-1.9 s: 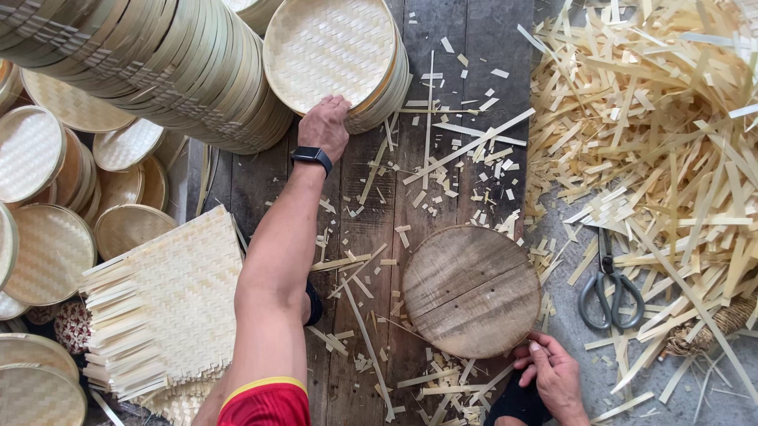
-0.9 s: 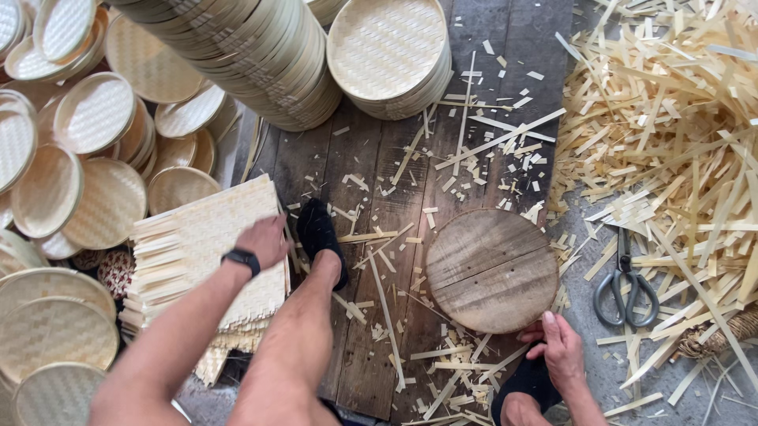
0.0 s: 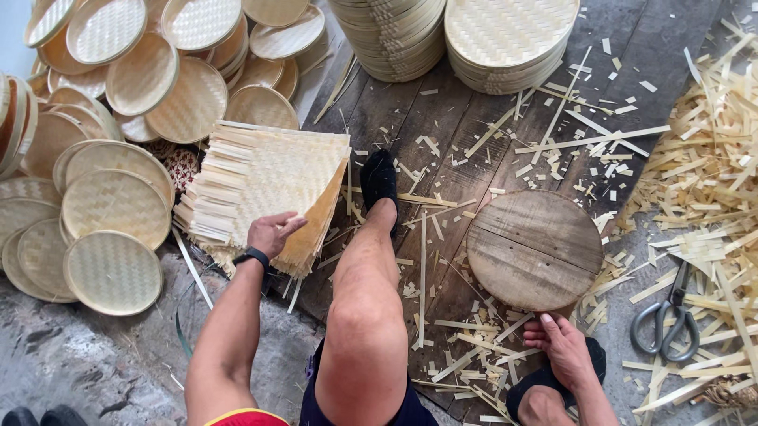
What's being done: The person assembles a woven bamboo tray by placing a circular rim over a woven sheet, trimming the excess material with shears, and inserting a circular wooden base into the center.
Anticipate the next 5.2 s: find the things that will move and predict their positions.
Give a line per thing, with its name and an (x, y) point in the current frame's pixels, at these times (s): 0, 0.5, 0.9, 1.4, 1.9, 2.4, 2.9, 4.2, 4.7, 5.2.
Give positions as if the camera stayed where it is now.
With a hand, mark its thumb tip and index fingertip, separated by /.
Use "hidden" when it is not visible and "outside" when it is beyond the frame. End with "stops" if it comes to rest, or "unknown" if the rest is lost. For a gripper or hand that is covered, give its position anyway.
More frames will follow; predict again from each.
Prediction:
woven bamboo sheet: (275, 189) (378, 140) (530, 248) (522, 243) (579, 218) stops
left hand: (304, 222)/(294, 216) (368, 210)/(361, 206) (468, 311)/(476, 296) (456, 233)/(451, 224) (494, 257)/(513, 221) (524, 287)/(555, 243) outside outside outside outside
right hand: (547, 316)/(534, 320) (570, 311)/(556, 307) (588, 306)/(585, 298) (573, 302)/(576, 296) (615, 338)/(622, 334) outside outside outside outside outside

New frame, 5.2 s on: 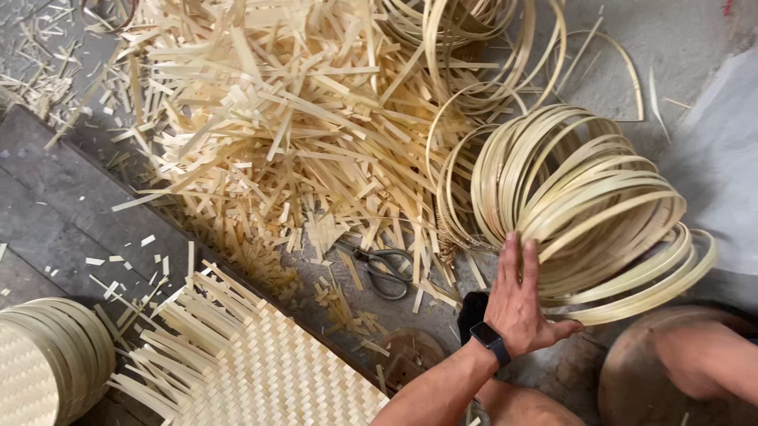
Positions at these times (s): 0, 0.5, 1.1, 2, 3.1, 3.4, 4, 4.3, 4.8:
large bundle of bamboo hoops: (580, 213) (553, 223) (577, 237) stops
loose bundle of bamboo hoops: (474, 30) (491, 21) (508, 13) (714, 186) (532, 358) stops
left hand: (579, 335)/(523, 244) (568, 351)/(526, 270) (447, 367)/(408, 328) outside outside outside outside outside outside
right hand: (656, 375)/(662, 374) (461, 87)/(514, 7) (478, 87)/(495, 67) (638, 276)/(653, 229) outside outside outside outside outside

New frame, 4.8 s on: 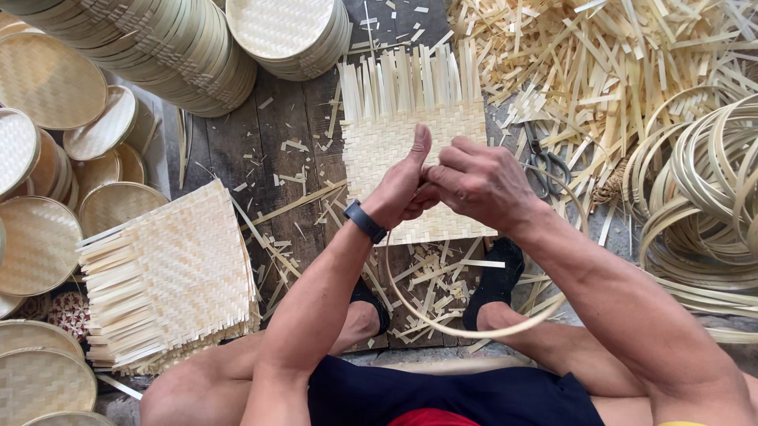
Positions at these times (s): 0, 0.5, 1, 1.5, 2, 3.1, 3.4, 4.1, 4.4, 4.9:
woven bamboo sheet: (409, 136) (409, 136) (409, 136) (409, 136) (409, 136) (409, 136) (409, 136) (409, 136) (421, 146) (424, 152)
single circular bamboo rim: (486, 251) (500, 242) (453, 155) (437, 162) (425, 177) (419, 184) (421, 187) (419, 187) (424, 175) (424, 182)
left hand: (411, 130)/(421, 189) (409, 134)/(425, 185) (357, 136)/(379, 144) (342, 136)/(364, 149) (367, 182)/(361, 180) (363, 196)/(358, 191) (367, 196)/(360, 188) (369, 183)/(361, 179) (412, 126)/(412, 119) (413, 125)/(411, 126)
right hand: (428, 185)/(434, 176) (431, 180)/(434, 170) (553, 125)/(523, 140) (524, 130)/(505, 144) (478, 163)/(483, 154) (474, 169)/(479, 164) (475, 174)/(479, 170) (432, 198)/(442, 166) (399, 225)/(395, 195) (399, 224)/(394, 195)

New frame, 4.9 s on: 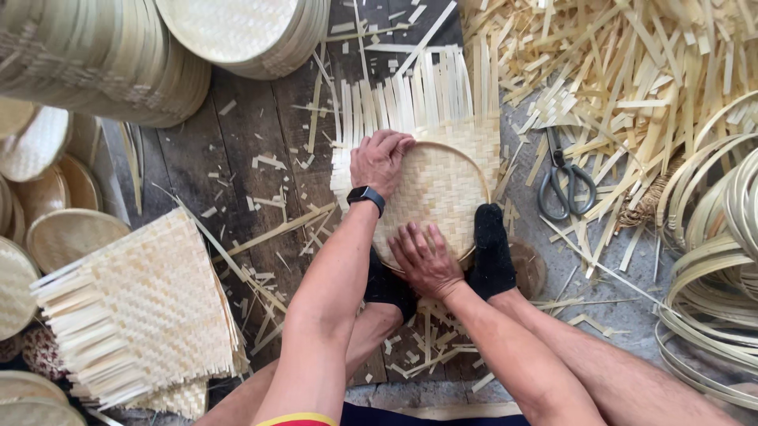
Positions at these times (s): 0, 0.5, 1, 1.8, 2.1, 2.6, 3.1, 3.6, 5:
woven bamboo sheet: (426, 175) (429, 178) (421, 202) (422, 210) (414, 212) (403, 213) (412, 199) (418, 206) (497, 206)
single circular bamboo rim: (426, 207) (425, 208) (424, 213) (424, 212) (419, 216) (404, 218) (412, 203) (418, 212) (445, 215)
dark metal shears: (563, 175) (563, 175) (563, 175) (563, 175) (563, 175) (563, 175) (563, 175) (563, 175) (558, 210)
left hand: (412, 142)/(409, 139) (410, 143)/(412, 133) (411, 138)/(399, 155) (391, 122)/(389, 119) (354, 163)/(356, 178) (341, 167)/(343, 173) (309, 207)/(314, 214) (334, 196)/(359, 195) (462, 251)/(454, 177)
right hand: (397, 260)/(390, 232) (391, 269)/(388, 238) (427, 142)/(427, 147) (406, 130)/(408, 124) (372, 153)/(385, 155) (422, 163)/(425, 143) (609, 285)/(612, 265) (473, 202)/(490, 200) (552, 239)/(554, 234)

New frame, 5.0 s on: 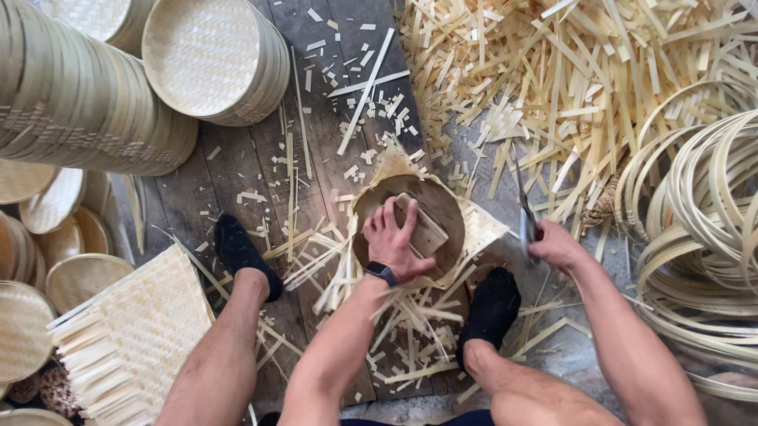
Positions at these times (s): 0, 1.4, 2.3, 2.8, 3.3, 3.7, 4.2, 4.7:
woven bamboo sheet: (456, 219) (403, 238) (384, 207) (394, 219) (387, 219) (386, 230) stops
round wooden base: (410, 228) (408, 234) (405, 236) (408, 237) (403, 239) (403, 244) (396, 240) (394, 242)
single circular bamboo rim: (410, 231) (408, 236) (405, 238) (408, 239) (403, 241) (403, 245) (396, 242) (394, 244)
dark metal shears: (526, 219) (470, 205) (464, 206) (465, 207) (471, 217) (466, 196) (450, 199) (453, 199)
bunch of woven bamboo trimmings: hidden hidden hidden (447, 194) (454, 210) (465, 218) (455, 214) (469, 220)
left hand: (431, 264)/(411, 195) (431, 258)/(401, 196) (441, 240)/(398, 198) (438, 264)/(421, 207) (425, 275)/(426, 218) (439, 235)/(386, 208) (434, 259)/(405, 207) (422, 276)/(424, 217)
right hand: (526, 248)/(528, 243) (471, 207)/(498, 202) (471, 209)/(493, 204) (474, 202)/(496, 206) (488, 207)/(500, 205) (477, 224)/(478, 198) (468, 202)/(477, 190) (471, 201)/(477, 197)

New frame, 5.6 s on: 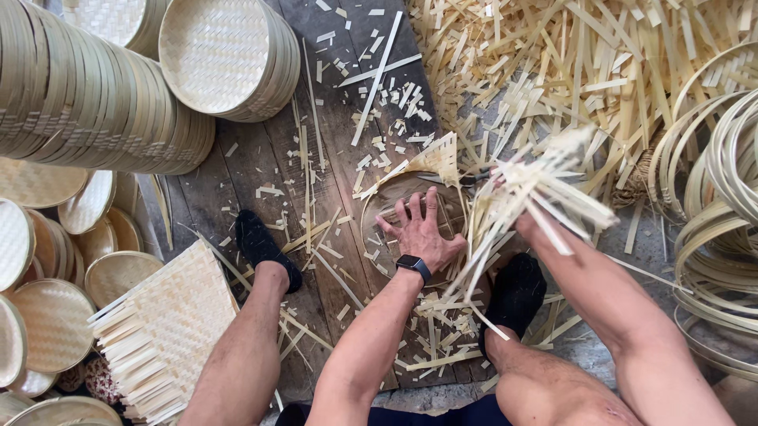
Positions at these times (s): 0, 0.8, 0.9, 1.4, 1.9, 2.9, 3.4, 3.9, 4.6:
round wooden base: (417, 230) (421, 232) (421, 233) (415, 238) (413, 238) (426, 240) (419, 237) (424, 218) (420, 208)
single circular bamboo rim: (417, 231) (421, 232) (421, 233) (415, 238) (413, 238) (425, 240) (419, 237) (425, 219) (419, 208)
dark metal shears: (476, 179) (478, 189) (468, 182) (459, 185) (485, 187) (541, 192) stops
bunch of woven bamboo trimmings: (527, 189) (528, 203) (515, 203) (506, 209) (600, 58) hidden hidden hidden hidden
left hand: (462, 243)/(431, 190) (442, 271)/(459, 222) (442, 272)/(460, 223) (436, 275)/(457, 243) (438, 271)/(457, 246) (452, 187)/(435, 182) (370, 216)/(365, 213) (358, 231)/(373, 224) (380, 244)/(384, 244)
right hand: (524, 166)/(509, 166) (542, 158)/(534, 162) (531, 156)/(521, 157) (531, 152)/(517, 160) (545, 98)/(571, 105) (472, 222)/(476, 223) (474, 231)/(476, 229) (484, 235)/(477, 236) (458, 231)/(496, 189)

